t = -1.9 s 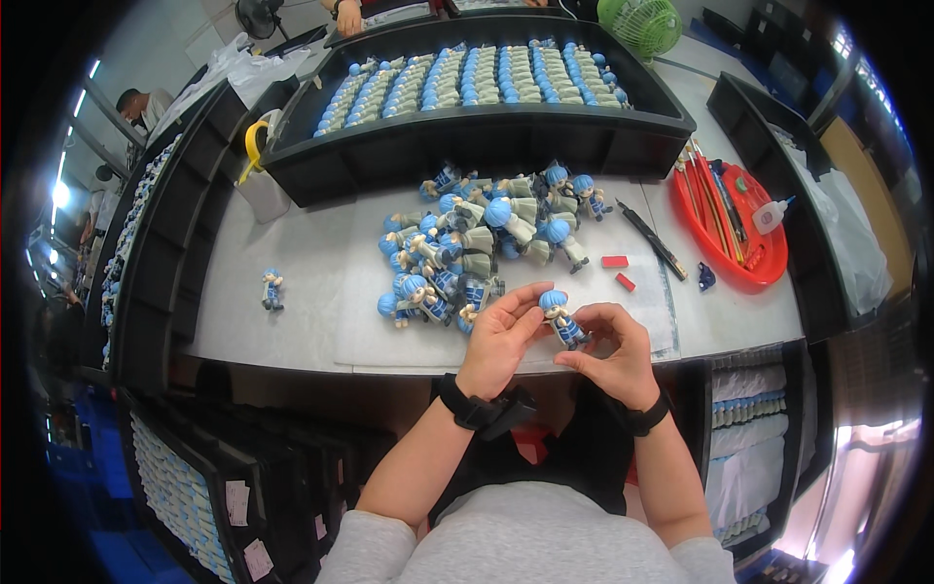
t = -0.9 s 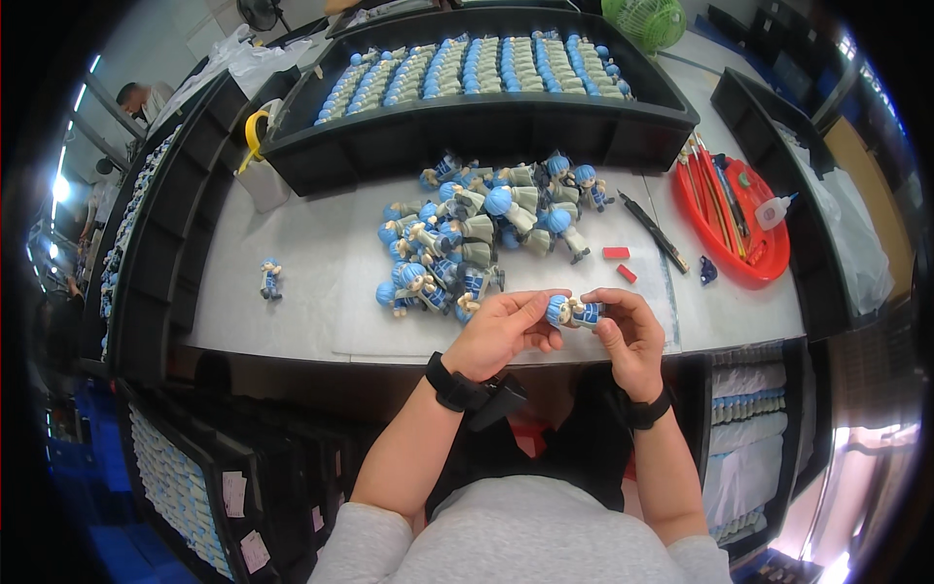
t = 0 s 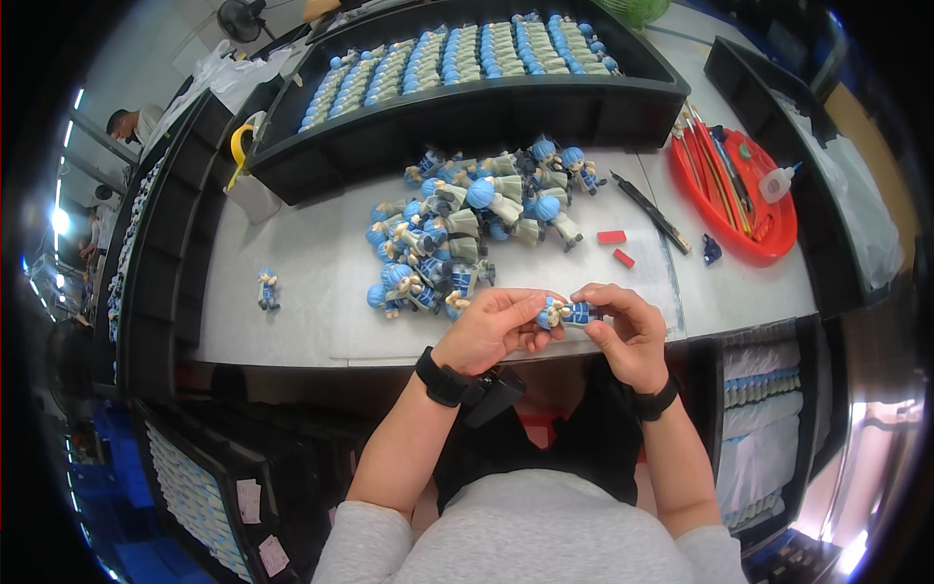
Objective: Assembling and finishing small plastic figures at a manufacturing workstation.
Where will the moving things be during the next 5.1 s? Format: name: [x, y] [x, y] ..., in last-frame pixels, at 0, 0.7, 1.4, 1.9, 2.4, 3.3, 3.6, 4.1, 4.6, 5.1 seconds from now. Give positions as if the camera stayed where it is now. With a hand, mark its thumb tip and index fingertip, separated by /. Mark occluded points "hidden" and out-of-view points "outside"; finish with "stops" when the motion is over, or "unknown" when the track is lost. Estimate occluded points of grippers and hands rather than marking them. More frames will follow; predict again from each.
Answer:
blue-haired plastic figure: [566, 314] [564, 313] [568, 317] [567, 313] [569, 299] [554, 296] [570, 287] [574, 291] stops
white glue bottle with blue nozzle: [776, 184] [776, 184] [776, 184] [776, 184] [776, 184] [771, 185] [783, 182] [691, 318] [621, 358] [622, 357]
left hand: [538, 297]/[563, 302] [535, 296]/[561, 303] [541, 311]/[565, 306] [535, 298]/[561, 302] [544, 316]/[555, 286] [539, 319]/[545, 286] [550, 311]/[554, 281] [560, 322]/[558, 291] [565, 330]/[561, 294] [566, 329]/[561, 294]
right hand: [587, 327]/[586, 298] [585, 323]/[585, 292] [589, 323]/[591, 285] [587, 318]/[589, 278] [596, 306]/[610, 261] [777, 187]/[790, 185] [783, 180]/[791, 179] [698, 324]/[686, 289] [629, 365]/[626, 335] [629, 362]/[630, 332]

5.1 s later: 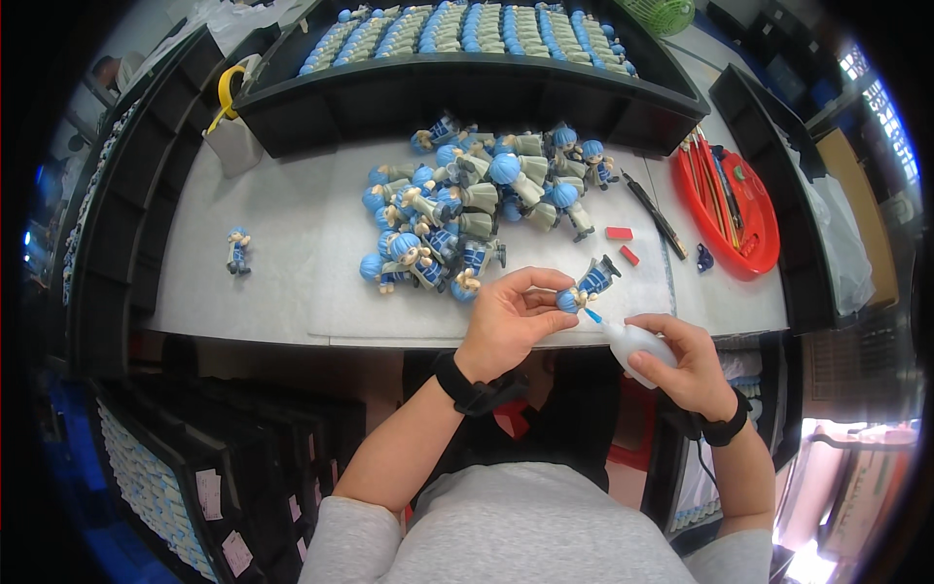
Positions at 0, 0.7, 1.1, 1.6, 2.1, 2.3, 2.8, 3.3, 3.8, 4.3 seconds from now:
white glue bottle with blue nozzle: [638, 352] [642, 351] [643, 352] [643, 351] [640, 350] [641, 350] [647, 351] [652, 347] [654, 342] [664, 340]
left hand: [574, 320]/[572, 284] [574, 319]/[573, 281] [574, 321]/[573, 281] [572, 321]/[573, 279] [568, 318]/[573, 281] [568, 319]/[572, 283] [570, 322]/[575, 286] [572, 321]/[575, 283] [574, 321]/[574, 282] [563, 300]/[567, 268]
right hand: [635, 357]/[634, 328] [640, 357]/[639, 327] [639, 357]/[638, 327] [640, 357]/[639, 327] [637, 355]/[637, 324] [637, 355]/[635, 322] [643, 355]/[641, 327] [646, 347]/[642, 331] [648, 339]/[642, 327] [666, 338]/[652, 315]

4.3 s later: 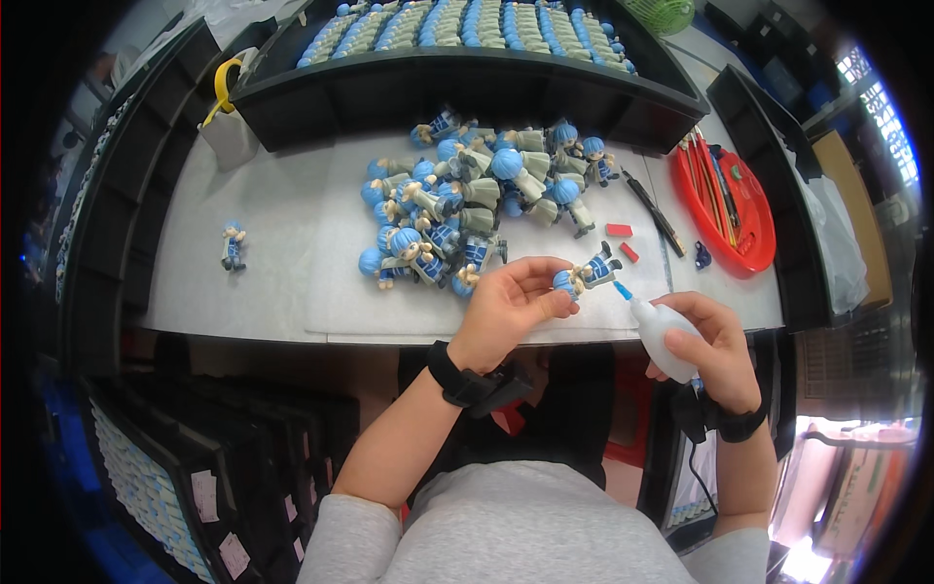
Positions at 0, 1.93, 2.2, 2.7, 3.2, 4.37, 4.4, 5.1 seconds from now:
blue-haired plastic figure: [585, 274] [568, 294] [565, 297] [576, 295] [586, 290] [565, 294] stops
white glue bottle with blue nozzle: [667, 337] [771, 219] [760, 213] [769, 210] stops
left hand: [565, 297]/[569, 265] [546, 298]/[547, 258] [540, 302]/[541, 265] [549, 300]/[554, 263] [551, 288]/[562, 266] [544, 270]/[558, 258] stops
right hand: [669, 335]/[654, 312] [770, 219]/[782, 218] [758, 216]/[772, 216] [733, 226]/[736, 208] [601, 310]/[614, 261] [557, 340]/[582, 305] stops

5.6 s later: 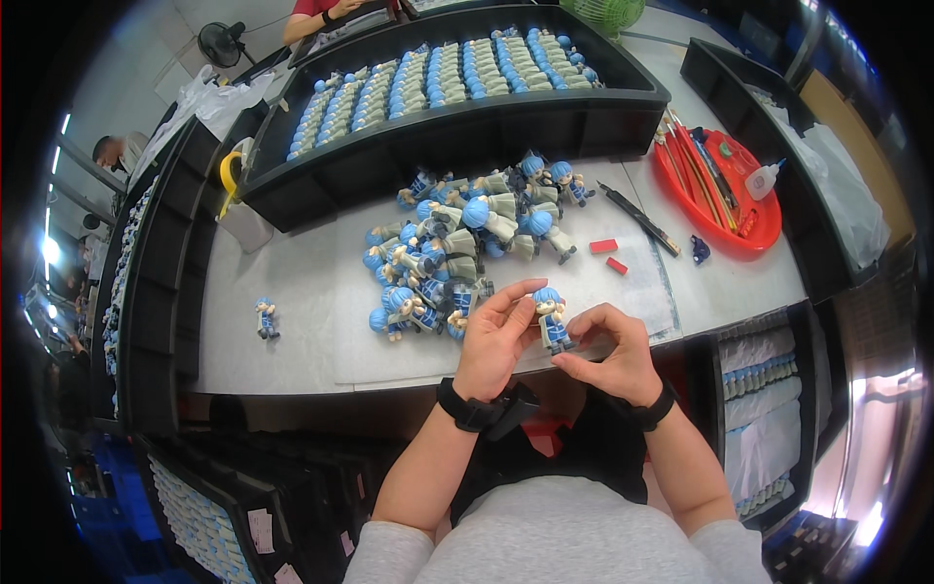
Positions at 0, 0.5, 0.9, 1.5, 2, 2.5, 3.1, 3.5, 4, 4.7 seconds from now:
blue-haired plastic figure: [552, 321] [555, 320] [546, 327] [554, 322] [549, 330] [546, 333] [548, 337] [548, 332] [539, 332] [537, 344]
red-handled paintbrush: hidden hidden hidden [712, 131] [674, 307] [640, 343] [645, 340] [687, 321] [759, 256] [739, 127]
left hand: [525, 299]/[544, 283] [529, 299]/[547, 283] [523, 302]/[540, 289] [531, 297]/[549, 285] [533, 302]/[554, 291] [530, 302]/[552, 291] [530, 307]/[550, 296] [528, 304]/[550, 292] [521, 306]/[537, 292] [520, 318]/[535, 305]
right hand: [560, 360]/[577, 333] [587, 358]/[595, 336] [702, 191]/[705, 186] [706, 147]/[697, 140] [676, 312]/[664, 303] [615, 339]/[620, 336] [620, 335]/[626, 338] [669, 312]/[668, 317] [748, 242]/[745, 244] [730, 121]/[739, 131]

